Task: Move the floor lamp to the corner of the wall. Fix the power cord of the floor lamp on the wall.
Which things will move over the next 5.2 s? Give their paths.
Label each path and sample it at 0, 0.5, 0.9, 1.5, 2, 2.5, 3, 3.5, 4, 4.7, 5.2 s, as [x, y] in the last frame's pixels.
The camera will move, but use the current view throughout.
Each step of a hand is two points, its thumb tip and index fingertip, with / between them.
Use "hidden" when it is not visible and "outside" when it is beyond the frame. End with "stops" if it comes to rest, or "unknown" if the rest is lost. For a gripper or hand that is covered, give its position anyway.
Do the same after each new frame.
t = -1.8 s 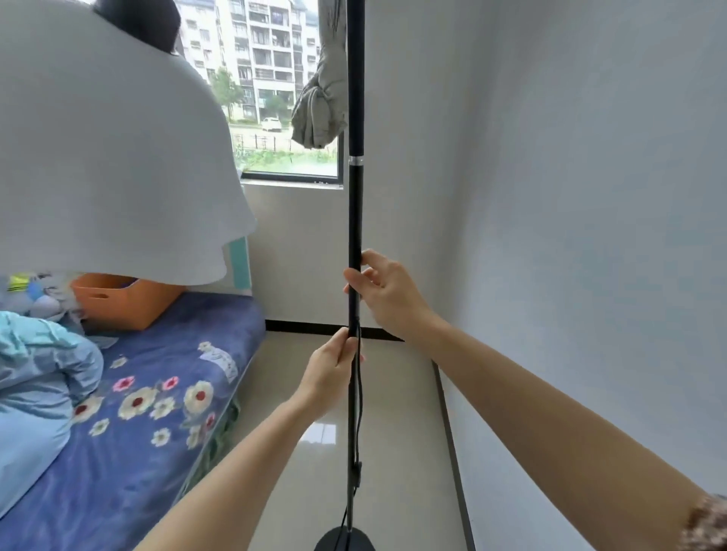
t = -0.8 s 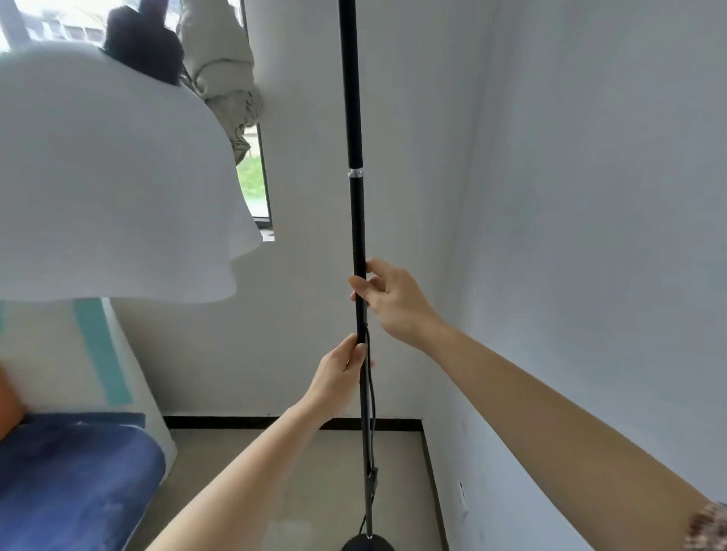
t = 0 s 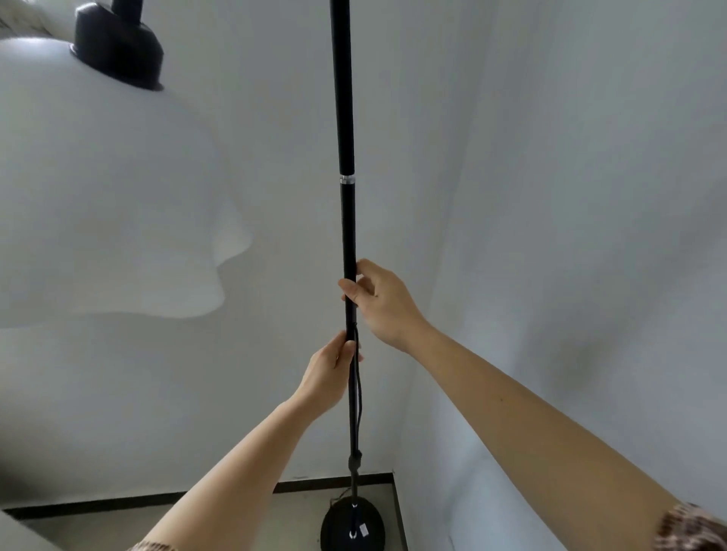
black floor lamp with white shade: [350, 273] [364, 277] [365, 271] [350, 273] [348, 281] [350, 495] stops
black power cord with switch and plug: [356, 460] [363, 411] [361, 406] [353, 412] [352, 421] [376, 391] [398, 429] [414, 390] [384, 466] [429, 539] [428, 544]
left hand: [349, 341]/[359, 352] [362, 324]/[368, 333] [361, 320]/[364, 329] [352, 319]/[357, 322] [343, 330]/[352, 327] [375, 442]/[369, 415] [373, 386]/[381, 398] [396, 406]/[402, 408] [377, 426]/[383, 430] [428, 528]/[431, 532] [434, 512]/[431, 519]
right hand: [342, 277]/[343, 284] [357, 268]/[356, 274] [355, 262]/[354, 265] [345, 280]/[343, 279] [365, 356]/[358, 347] [389, 346]/[383, 355] [424, 453]/[405, 448] [429, 419]/[420, 434] [381, 519]/outside outside outside

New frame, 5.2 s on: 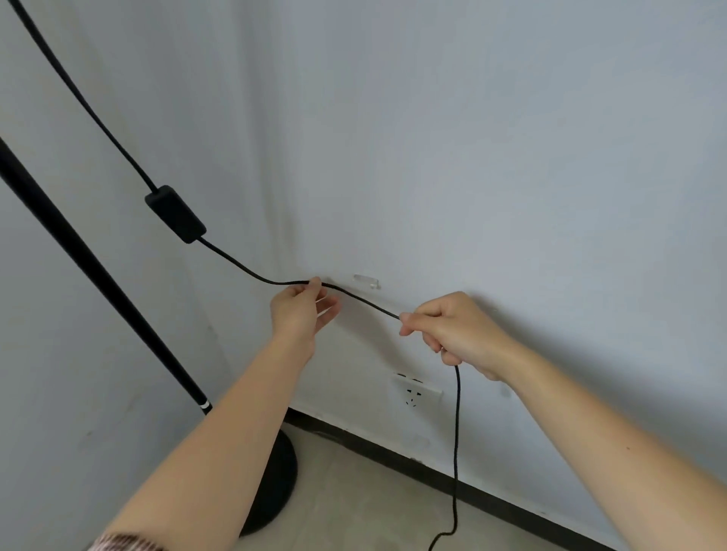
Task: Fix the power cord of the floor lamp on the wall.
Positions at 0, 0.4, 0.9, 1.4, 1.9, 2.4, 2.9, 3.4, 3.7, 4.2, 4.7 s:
black power cord with switch and plug: [346, 293] [355, 283] [361, 281] [375, 288] [399, 294] [432, 300] [437, 306] [434, 297] [435, 295] [432, 291] [435, 296]
left hand: [319, 282]/[322, 289] [350, 283]/[351, 286] [349, 277]/[349, 278] [350, 276]/[347, 279] [361, 277]/[372, 294] [463, 309]/[467, 316] [465, 313]/[469, 318] [466, 303]/[468, 310] [469, 302]/[469, 309] [466, 296]/[469, 304] [463, 301]/[469, 318]
right hand: [401, 316]/[404, 340] [401, 284]/[403, 307] [411, 295]/[440, 330] [487, 375]/[501, 412] [527, 372]/[526, 381] [540, 347]/[542, 364] [549, 296]/[556, 326] [558, 320]/[594, 354] [545, 341]/[552, 380] [561, 400]/[555, 412] [569, 391]/[562, 404]

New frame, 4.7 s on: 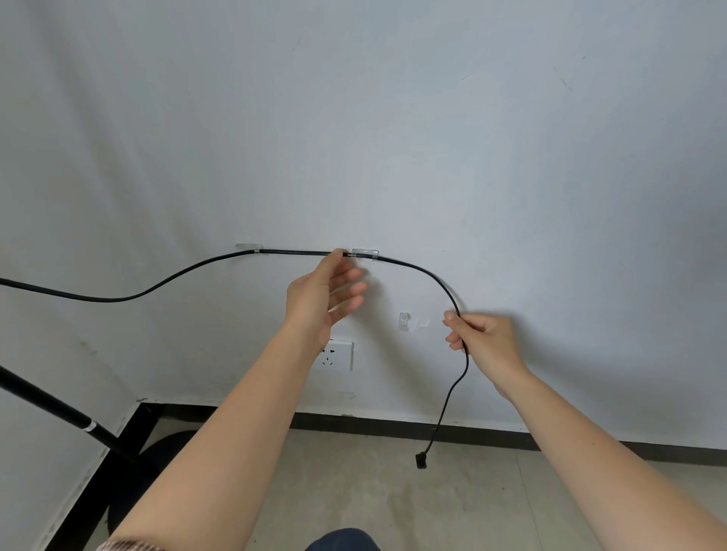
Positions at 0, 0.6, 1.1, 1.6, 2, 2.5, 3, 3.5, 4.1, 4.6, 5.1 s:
black power cord with switch and plug: [318, 253] [326, 252] [321, 252] [325, 251] [324, 251] [325, 248] [328, 246] [330, 243] [327, 232] [333, 212] [411, 249]
left hand: [342, 251]/[351, 266] [425, 297]/[426, 302] [412, 305]/[414, 310] [404, 314]/[405, 323] [397, 317]/[400, 322] [379, 336]/[385, 339] [383, 398]/[385, 407] [387, 417]/[385, 419] [355, 411]/[349, 409] [342, 405]/[341, 403] [340, 402]/[339, 399]
right hand: [445, 311]/[442, 324] [423, 330]/[434, 353] [425, 366]/[428, 379] [412, 357]/[417, 380] [414, 350]/[432, 374] [399, 351]/[397, 368] [391, 351]/[388, 361] [387, 351]/[383, 359] [370, 380]/[368, 391] [369, 382]/[368, 395] [360, 392]/[356, 396]

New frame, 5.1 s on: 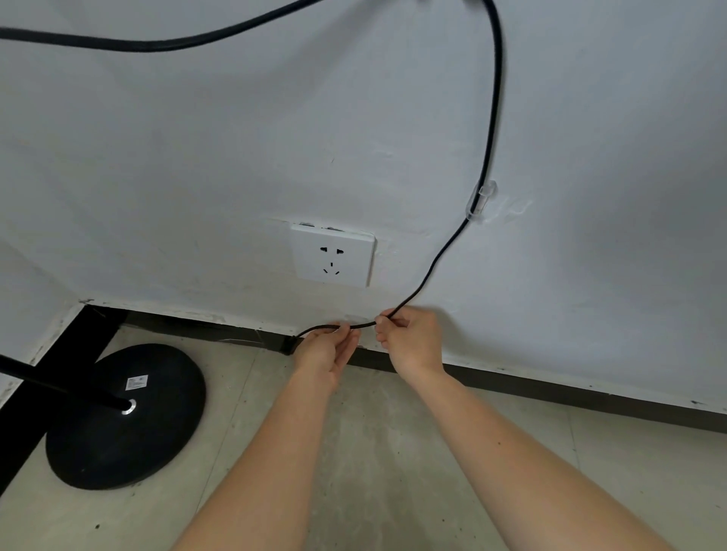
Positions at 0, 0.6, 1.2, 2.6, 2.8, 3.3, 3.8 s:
black power cord with switch and plug: [496, 91] [501, 114] [502, 130] [509, 142] [510, 140] [366, 45] [366, 45]
left hand: [349, 328]/[349, 324] [345, 327]/[346, 323] [343, 327]/[343, 324] [342, 320]/[354, 329] [340, 321]/[354, 332] [314, 311]/[330, 316] [142, 59]/[145, 41]
right hand: [380, 318]/[373, 323] [378, 316]/[374, 315] [396, 317]/[391, 330] [393, 326]/[388, 336] [388, 327]/[384, 338] [372, 300]/[365, 320] [264, 43]/[253, 45]

